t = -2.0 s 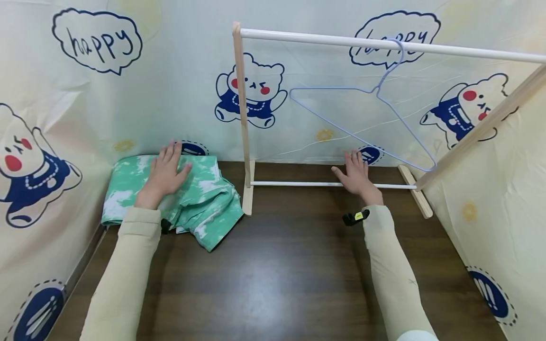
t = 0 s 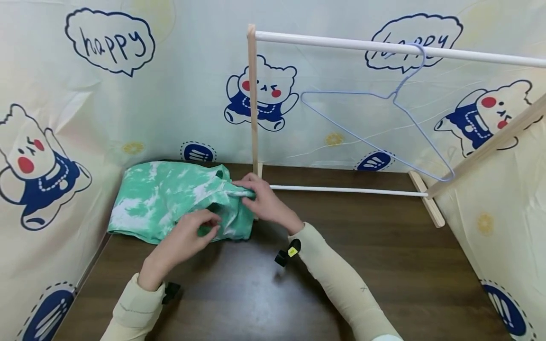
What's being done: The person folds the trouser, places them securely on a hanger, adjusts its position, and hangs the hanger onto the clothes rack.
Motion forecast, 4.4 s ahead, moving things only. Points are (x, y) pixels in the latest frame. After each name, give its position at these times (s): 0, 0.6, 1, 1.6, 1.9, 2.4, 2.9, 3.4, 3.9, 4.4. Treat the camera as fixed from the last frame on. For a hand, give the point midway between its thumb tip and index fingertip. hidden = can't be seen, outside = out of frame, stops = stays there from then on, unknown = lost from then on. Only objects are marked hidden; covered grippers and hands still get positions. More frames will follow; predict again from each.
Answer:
green and white tie-dye trousers: (181, 197) (185, 205) (190, 209) (186, 207) (181, 209) (201, 210) (202, 215) (226, 220) (244, 227) (243, 240)
left hand: (213, 228) (223, 236) (222, 250) (215, 225) (216, 215) (206, 238) (209, 258) (253, 296) (245, 224) (227, 224)
right hand: (228, 193) (236, 244) (245, 214) (241, 213) (226, 230) (250, 226) (256, 212) (279, 178) (286, 206) (292, 224)

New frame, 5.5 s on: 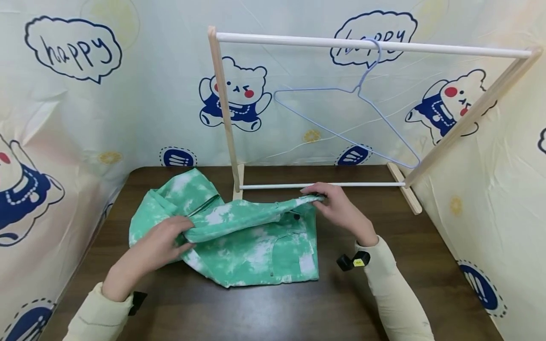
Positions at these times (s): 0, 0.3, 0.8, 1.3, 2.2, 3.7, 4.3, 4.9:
green and white tie-dye trousers: (230, 237) (230, 235) (262, 238) (265, 245) (276, 255) (283, 278) stops
left hand: (185, 240) (162, 216) (180, 235) (178, 241) (173, 257) (133, 253) (94, 257) (123, 235)
right hand: (300, 199) (309, 199) (361, 172) (355, 196) (398, 189) (400, 229) (411, 231) (427, 227)

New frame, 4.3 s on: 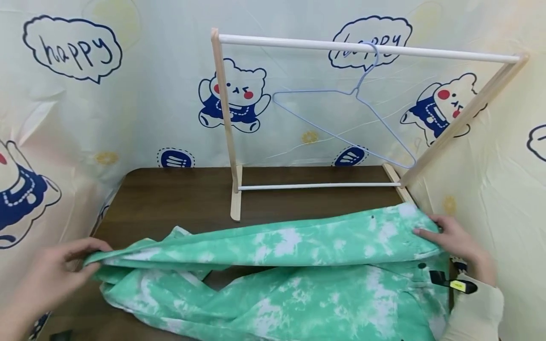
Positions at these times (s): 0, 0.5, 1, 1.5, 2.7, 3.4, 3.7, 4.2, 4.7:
left hand: (94, 259) (122, 237) (110, 261) (61, 251) unknown
right hand: (408, 229) (423, 225) (420, 224) (462, 215) (438, 215) (437, 209) (426, 213) (425, 212) (434, 204)

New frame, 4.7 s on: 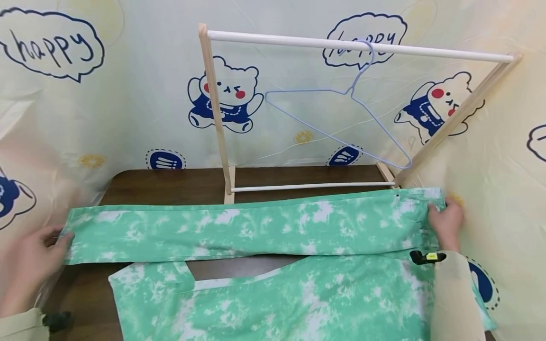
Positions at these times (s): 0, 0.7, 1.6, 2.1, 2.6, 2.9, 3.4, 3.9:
left hand: (55, 233) (63, 236) (72, 234) (73, 235) (73, 240) (69, 243) (112, 258) (128, 273)
right hand: (428, 203) (424, 198) (414, 195) (409, 196) (407, 195) (407, 196) (368, 217) (299, 253)

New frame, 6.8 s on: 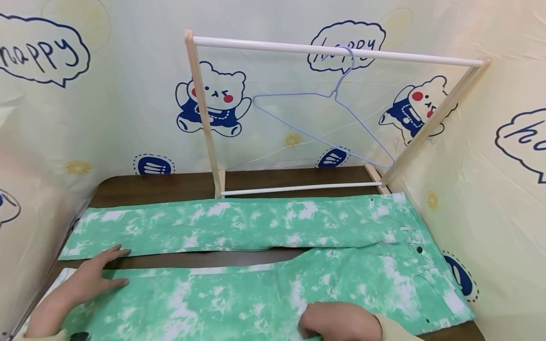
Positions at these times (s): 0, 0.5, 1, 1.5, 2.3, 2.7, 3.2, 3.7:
right hand: (305, 337) (316, 245) (322, 223) (345, 199) (336, 188) (318, 229) (328, 235) (390, 224)

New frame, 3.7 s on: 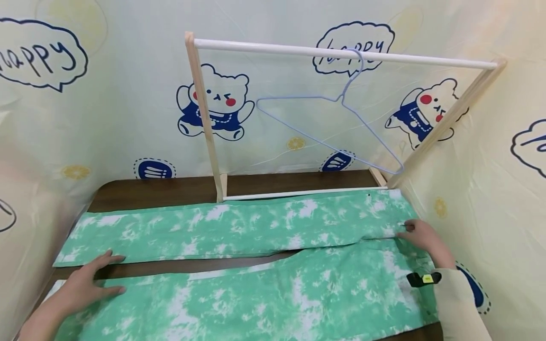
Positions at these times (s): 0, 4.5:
right hand: (397, 231) (396, 275)

